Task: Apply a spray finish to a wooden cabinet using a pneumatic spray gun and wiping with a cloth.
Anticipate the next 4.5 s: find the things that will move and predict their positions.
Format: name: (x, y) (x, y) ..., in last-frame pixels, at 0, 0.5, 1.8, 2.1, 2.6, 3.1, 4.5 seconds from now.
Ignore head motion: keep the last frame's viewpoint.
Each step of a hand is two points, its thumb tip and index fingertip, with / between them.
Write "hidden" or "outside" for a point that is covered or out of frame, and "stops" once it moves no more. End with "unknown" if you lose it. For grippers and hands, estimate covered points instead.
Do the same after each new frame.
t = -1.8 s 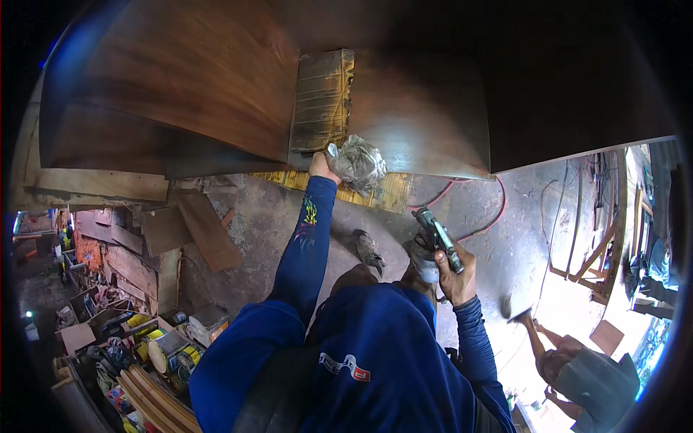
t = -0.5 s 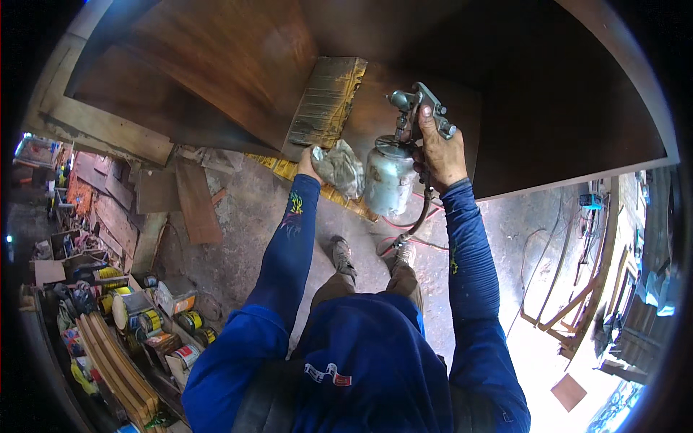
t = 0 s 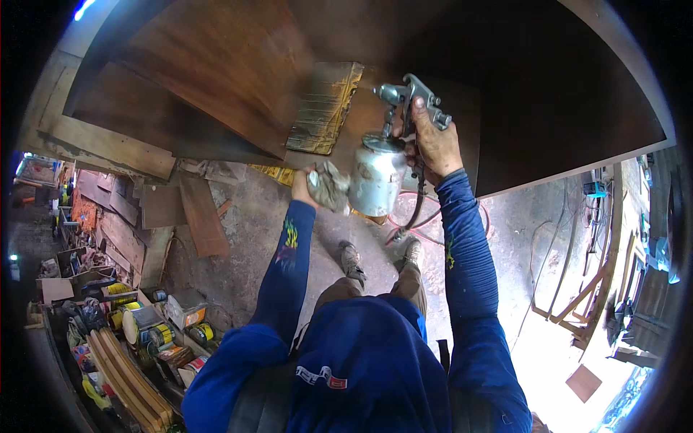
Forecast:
silver pneumatic spray gun: (390, 146) (376, 127) (389, 134) (388, 36) (380, 34) (394, 37) (420, 133)
crumpled stained cloth: (329, 187) (344, 222) (367, 222) (339, 157) (335, 139) (347, 147) (386, 246)
red air hose: (424, 229) (412, 229) (418, 229) (410, 204) (416, 193) (427, 196) (456, 250)
left hand: (307, 166)/(320, 161) (329, 161)/(355, 167) (346, 168)/(365, 165) (300, 84)/(333, 78) (295, 76)/(322, 68) (304, 78)/(333, 71) (329, 186)/(355, 167)
right hand: (417, 97)/(403, 121) (426, 91)/(405, 108) (415, 87)/(407, 108) (481, 6)/(436, 17) (462, 3)/(416, 12) (473, 0)/(433, 12) (528, 105)/(469, 109)

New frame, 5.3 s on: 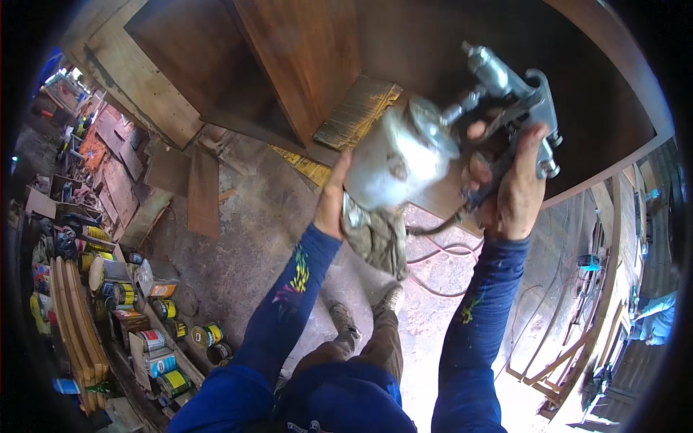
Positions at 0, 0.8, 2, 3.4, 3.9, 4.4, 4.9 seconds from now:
silver pneumatic spray gun: (439, 130) (399, 181) (362, 197) (416, 294) (391, 293) (222, 148) (192, 123)
crumpled stained cloth: (377, 236) (354, 272) (340, 288) (346, 183) (271, 253) (162, 300) (145, 295)
paint-stained yellow and brown board: (356, 111) (356, 111) (356, 111) (352, 115) (338, 188) (183, 238) (168, 250)
red air hose: (439, 265) (408, 267) (371, 264) (424, 243) (419, 235) (295, 197) (226, 167)
left hand: (344, 153)/(375, 153) (335, 209)/(357, 206) (307, 229)/(331, 222) (333, 148)/(337, 150) (277, 208)/(280, 217) (154, 275)/(158, 274) (146, 279)/(149, 279)
right hand: (542, 121)/(492, 120) (463, 163)/(435, 172) (421, 169)/(398, 177) (424, 302)/(428, 309) (387, 299)/(397, 291) (228, 134)/(232, 148) (195, 107)/(204, 121)

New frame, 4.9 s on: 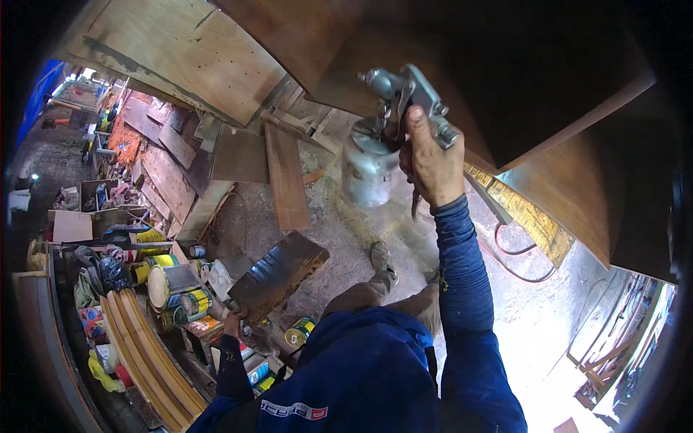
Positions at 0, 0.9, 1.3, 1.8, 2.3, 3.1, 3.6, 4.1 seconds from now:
silver pneumatic spray gun: (386, 135) (393, 138) (390, 127) (385, 102) (393, 96) (328, 18) (332, 45) (313, 62)
crumpled stained cloth: (249, 329) (335, 176) (340, 163) (338, 163) (344, 159) (356, 162) hidden hidden
paint-stained yellow and brown board: (278, 275) (344, 101) (342, 92) (342, 91) (342, 84) (335, 79) (331, 76) (337, 82)
red air hose: (518, 258) (496, 219) (496, 210) (493, 190) (507, 196) (477, 141) (389, 124) (369, 141)
left hand: (247, 310)/(249, 307) (311, 144)/(315, 147) (314, 131)/(318, 133) (313, 134)/(318, 134) (319, 126)/(329, 126) (321, 114)/(330, 113) (321, 124)/(330, 125) (300, 131)/(307, 133)
right hand: (406, 110)/(402, 131) (401, 107)/(404, 132) (391, 94)/(397, 118) (409, 80)/(403, 101) (427, 68)/(416, 100) outside/(378, 9) (415, 14)/(394, 32) (386, 28)/(359, 54)

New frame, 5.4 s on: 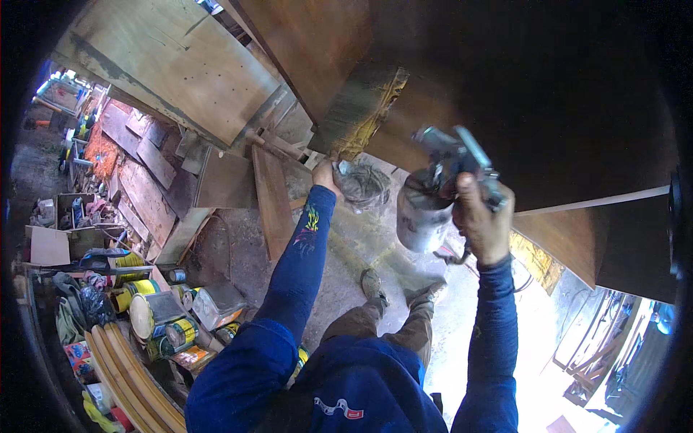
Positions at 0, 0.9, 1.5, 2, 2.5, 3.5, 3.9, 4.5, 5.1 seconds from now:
silver pneumatic spray gun: (435, 186) (474, 38) (460, 105) (460, 95) (477, 29) outside (475, 24) (489, 100) (478, 167)
crumpled stained cloth: (363, 187) (369, 153) (384, 154) (374, 146) (376, 154) (313, 137) (362, 152) (373, 154) (372, 165)
paint-stained yellow and brown board: (360, 111) (360, 84) (382, 88) (375, 85) (360, 104) (285, 91) (329, 106) (371, 86) (367, 94)
red air hose: (468, 268) (486, 178) (488, 196) (486, 202) (471, 172) (478, 168) (494, 164) (515, 208) (514, 266)
left hand: (336, 149)/(343, 150) (342, 125)/(351, 121) (358, 124)/(367, 122) (347, 118)/(359, 115) (348, 123)/(356, 121) (283, 123)/(284, 119) (342, 126)/(348, 125) (343, 127)/(355, 125) (339, 138)/(347, 136)
right hand: (465, 176)/(455, 189) (559, 42)/(524, 38) (475, 73)/(471, 97) (485, 66)/(474, 86) (542, 28)/(515, 29) outside (551, 33)/(511, 27) (515, 80)/(505, 96) (504, 145)/(493, 164)

